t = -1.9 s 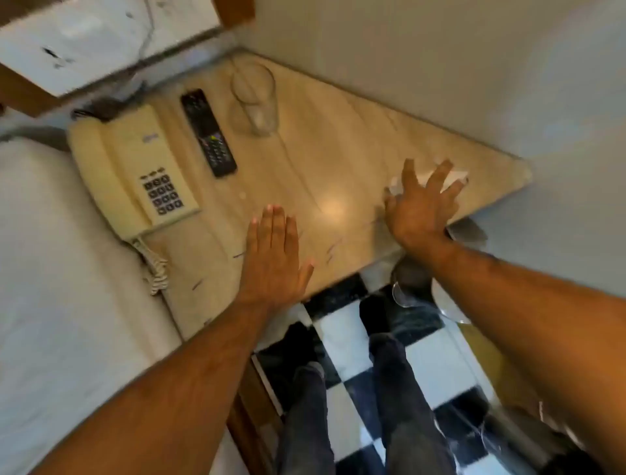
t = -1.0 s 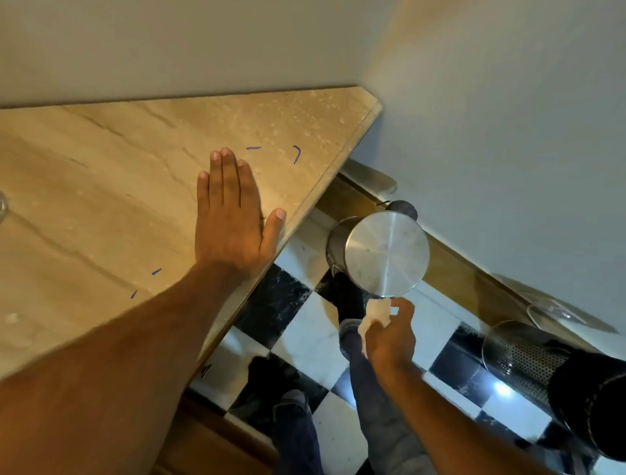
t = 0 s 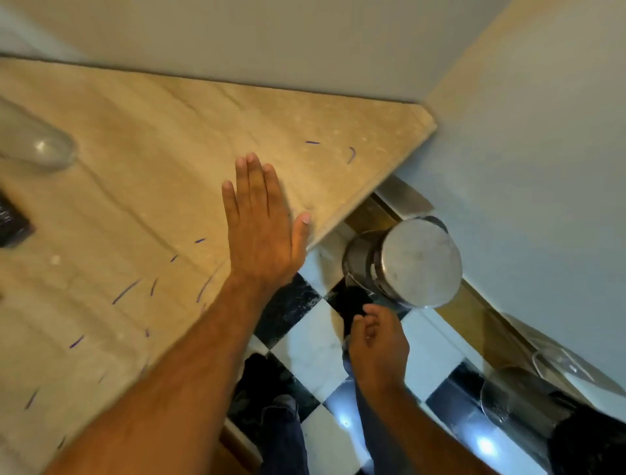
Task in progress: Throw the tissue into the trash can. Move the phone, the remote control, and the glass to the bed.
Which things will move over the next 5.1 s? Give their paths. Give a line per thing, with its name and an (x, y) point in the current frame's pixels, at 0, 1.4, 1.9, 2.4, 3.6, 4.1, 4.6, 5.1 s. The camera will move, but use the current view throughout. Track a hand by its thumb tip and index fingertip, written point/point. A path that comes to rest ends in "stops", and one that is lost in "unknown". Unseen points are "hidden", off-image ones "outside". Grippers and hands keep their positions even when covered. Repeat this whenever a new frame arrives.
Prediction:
black remote control: (10, 220) (10, 220) (10, 220) (10, 220) outside outside stops
clear drinking glass: (29, 137) (29, 137) (29, 137) (29, 137) (29, 137) (29, 137) outside outside
left hand: (301, 208)/(261, 166) outside outside outside outside outside outside outside
right hand: (363, 316)/(363, 311) (28, 308)/(33, 251) (37, 307)/(40, 248) (29, 308)/(38, 248) (32, 305)/(32, 246) (23, 304)/(25, 247) (36, 301)/(43, 248) (35, 303)/(36, 248)

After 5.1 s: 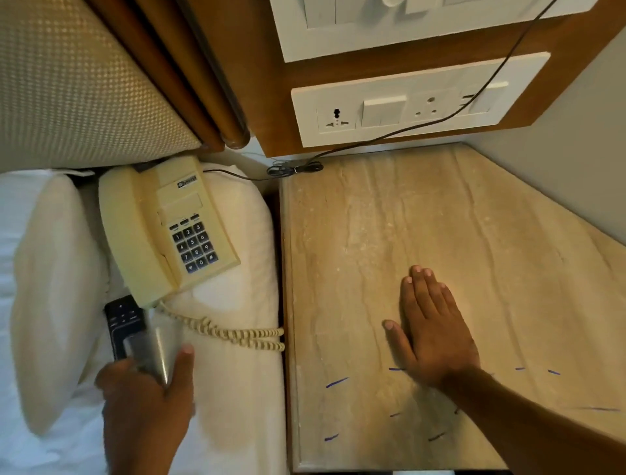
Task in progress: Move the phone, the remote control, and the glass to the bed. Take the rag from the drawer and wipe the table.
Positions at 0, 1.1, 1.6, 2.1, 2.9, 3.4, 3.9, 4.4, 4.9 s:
wooden drawer: hidden hidden outside outside outside outside (452, 461) hidden hidden
red rag: hidden hidden (429, 471) outside (486, 357) (496, 368) (496, 368) (448, 401) (440, 429)
left hand: (194, 345)/(138, 368) (405, 365)/(358, 310) (403, 363)/(356, 308) (403, 360)/(356, 307) (398, 356)/(356, 308) (395, 355)/(355, 307) (391, 355)/(355, 306) (337, 296)/(326, 261) (337, 296)/(328, 259)
right hand: (390, 318)/(408, 277) (423, 471)/(426, 452) outside outside (494, 434)/(500, 375) unknown

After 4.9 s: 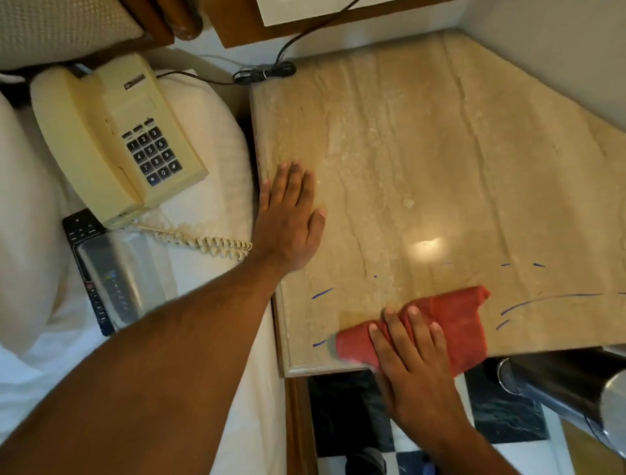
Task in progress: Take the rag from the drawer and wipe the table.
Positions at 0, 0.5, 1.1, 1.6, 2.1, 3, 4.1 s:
red rag: (425, 331) (368, 305) (409, 322) (471, 255) (536, 220) outside (604, 253)
left hand: (319, 211)/(308, 175) (318, 209)/(307, 173) (319, 210)/(309, 175) (315, 210)/(305, 175) (398, 255)/(377, 215) (493, 257)/(464, 215) (492, 268)/(465, 219)
right hand: (377, 362)/(377, 328) (319, 316)/(320, 281) (361, 359)/(355, 323) (411, 271)/(413, 231) (478, 238)/(480, 200) (605, 234)/(604, 193) (556, 257)/(558, 218)

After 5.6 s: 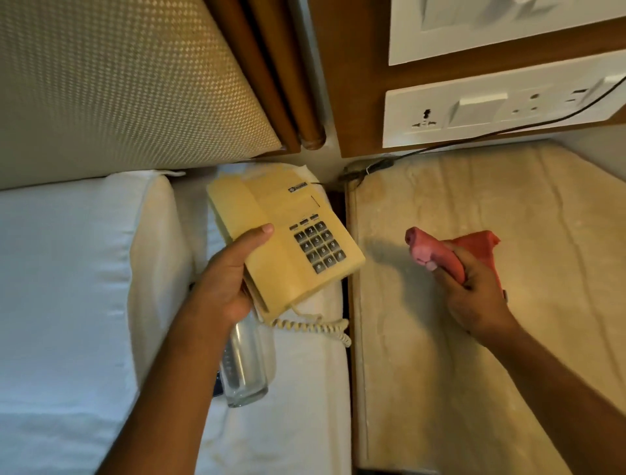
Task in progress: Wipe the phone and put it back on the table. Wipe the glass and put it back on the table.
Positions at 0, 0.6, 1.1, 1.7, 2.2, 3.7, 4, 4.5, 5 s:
beige corded telephone: (284, 240) (415, 272) (427, 278) (394, 222) stops
clear drinking glass: (242, 360) (242, 360) (242, 360) (242, 360) (242, 360) (517, 354) (527, 322) (509, 189) (509, 195)
red rag: (460, 257) (469, 316) (519, 219) (537, 261) (536, 257) (578, 423) outside (577, 326) (576, 327)
left hand: (274, 234)/(276, 223) (430, 304)/(403, 269) (427, 291)/(404, 265) (380, 227)/(372, 215) (357, 280)/(320, 262) (515, 358)/(525, 354) (583, 344)/(533, 308) (526, 225)/(502, 177) (523, 234)/(469, 173)
right hand: (427, 264)/(423, 247) (452, 348)/(454, 293) (492, 245)/(499, 209) (487, 285)/(494, 250) (484, 280)/(493, 245) (551, 417)/(565, 355) (595, 347)/(607, 298) (499, 338)/(503, 300) (502, 339)/(505, 298)

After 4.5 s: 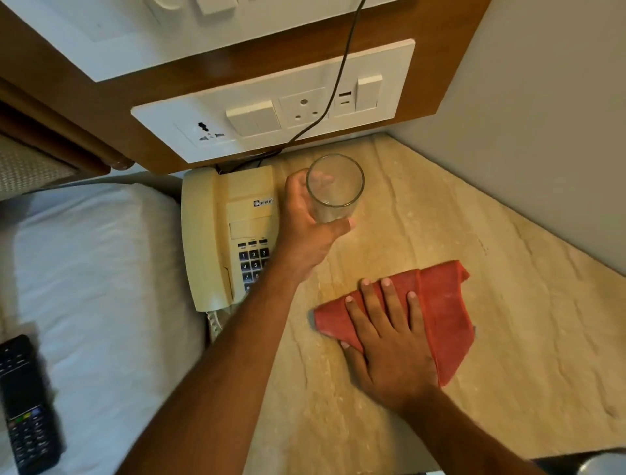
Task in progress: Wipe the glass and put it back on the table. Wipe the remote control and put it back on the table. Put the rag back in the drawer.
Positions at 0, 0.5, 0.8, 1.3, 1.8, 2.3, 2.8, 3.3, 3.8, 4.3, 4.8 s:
black remote control: (25, 405) (25, 405) (25, 405) (180, 436) (281, 395) (305, 335) (327, 289) (330, 303) stops
wooden drawer: hidden hidden hidden hidden hidden hidden hidden hidden hidden (377, 446) (377, 467)
red rag: (411, 315) (409, 317) (347, 343) (248, 371) (281, 393) (427, 403) (440, 380) (434, 377) (426, 462) outside outside
left hand: (351, 227)/(323, 180) (337, 241)/(284, 182) (87, 347)/(51, 351) (164, 421)/(194, 391) (273, 378)/(314, 363) (312, 329)/(299, 294) (349, 301)/(304, 275) (302, 404)/(278, 370) (316, 414)/(285, 365) stops
right hand: (347, 340)/(352, 299) (350, 340)/(353, 297) (288, 370)/(290, 324) (236, 369)/(235, 327) (290, 423)/(280, 368) (391, 414)/(376, 369) (372, 406)/(369, 360) (373, 404)/(371, 363) outside/(378, 459) outside/(359, 446) outside

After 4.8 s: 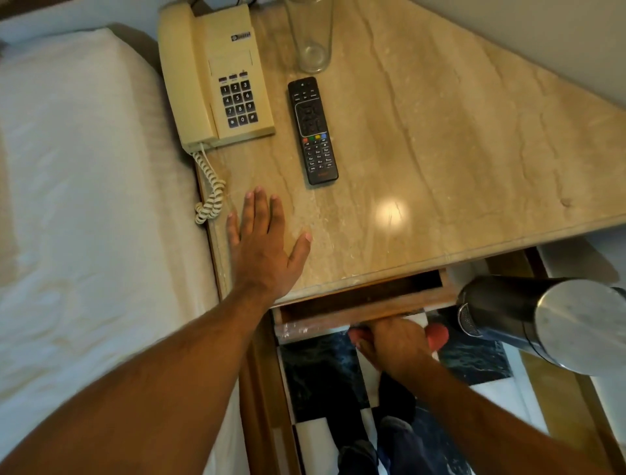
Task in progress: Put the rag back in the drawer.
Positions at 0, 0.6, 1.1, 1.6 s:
wooden drawer: (364, 308) (370, 325) (370, 325) (363, 297)
red rag: (433, 337) (380, 298) (369, 307) hidden
right hand: (355, 331)/(367, 329) (352, 337)/(335, 309) (401, 337)/(403, 347) (398, 286)/(365, 274)

